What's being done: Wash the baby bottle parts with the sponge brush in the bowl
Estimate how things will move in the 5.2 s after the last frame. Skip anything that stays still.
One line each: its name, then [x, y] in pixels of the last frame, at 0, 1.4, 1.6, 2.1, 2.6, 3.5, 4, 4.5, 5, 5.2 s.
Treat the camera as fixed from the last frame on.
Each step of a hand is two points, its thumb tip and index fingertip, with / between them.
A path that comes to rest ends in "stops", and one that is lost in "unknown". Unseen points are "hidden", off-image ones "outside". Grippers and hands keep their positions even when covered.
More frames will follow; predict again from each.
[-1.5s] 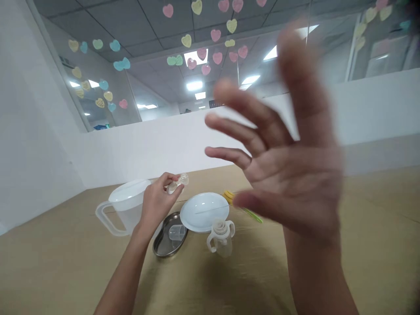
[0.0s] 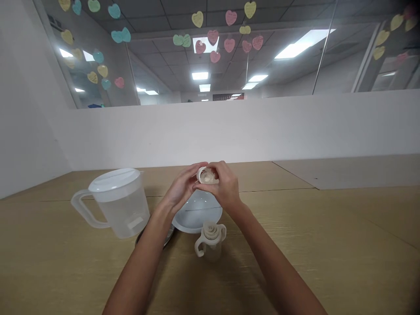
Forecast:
left hand: [203, 169]/[208, 165] [203, 175]/[204, 172] [201, 174]/[204, 172] [207, 173]/[210, 166] [202, 173]/[207, 168] [206, 173]/[205, 161] [214, 178]/[214, 166] [214, 177]/[211, 165] [212, 176]/[212, 164] [218, 178]/[217, 166]
right hand: [196, 180]/[206, 172] [208, 174]/[202, 172] [208, 173]/[201, 170] [213, 172]/[209, 169] [208, 175]/[206, 170] [214, 165]/[208, 161] [215, 172]/[215, 164] [211, 168]/[213, 166] [215, 171]/[212, 165] [212, 173]/[212, 166]

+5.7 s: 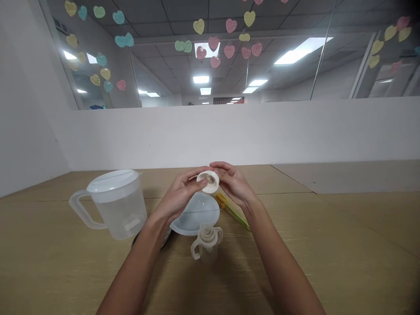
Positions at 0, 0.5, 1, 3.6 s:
white bottle collar with clear nipple: [208, 181] [209, 212] [209, 233] [214, 245]
clear baby bottle with white handles: [208, 245] [208, 245] [209, 252] [214, 264]
left hand: [211, 181]/[214, 169] [197, 222]/[192, 191] [216, 250]/[202, 218] [217, 272]/[211, 239]
right hand: [214, 172]/[211, 167] [208, 202]/[201, 197] [210, 223]/[204, 223] [267, 267]/[270, 279]

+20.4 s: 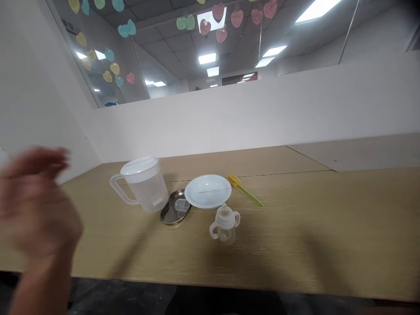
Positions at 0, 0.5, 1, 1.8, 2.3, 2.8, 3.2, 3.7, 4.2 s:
clear plastic bottle cap: [182, 206] [182, 206] [182, 206] [182, 206] [185, 198] [190, 187] [223, 200] [227, 206] [225, 210]

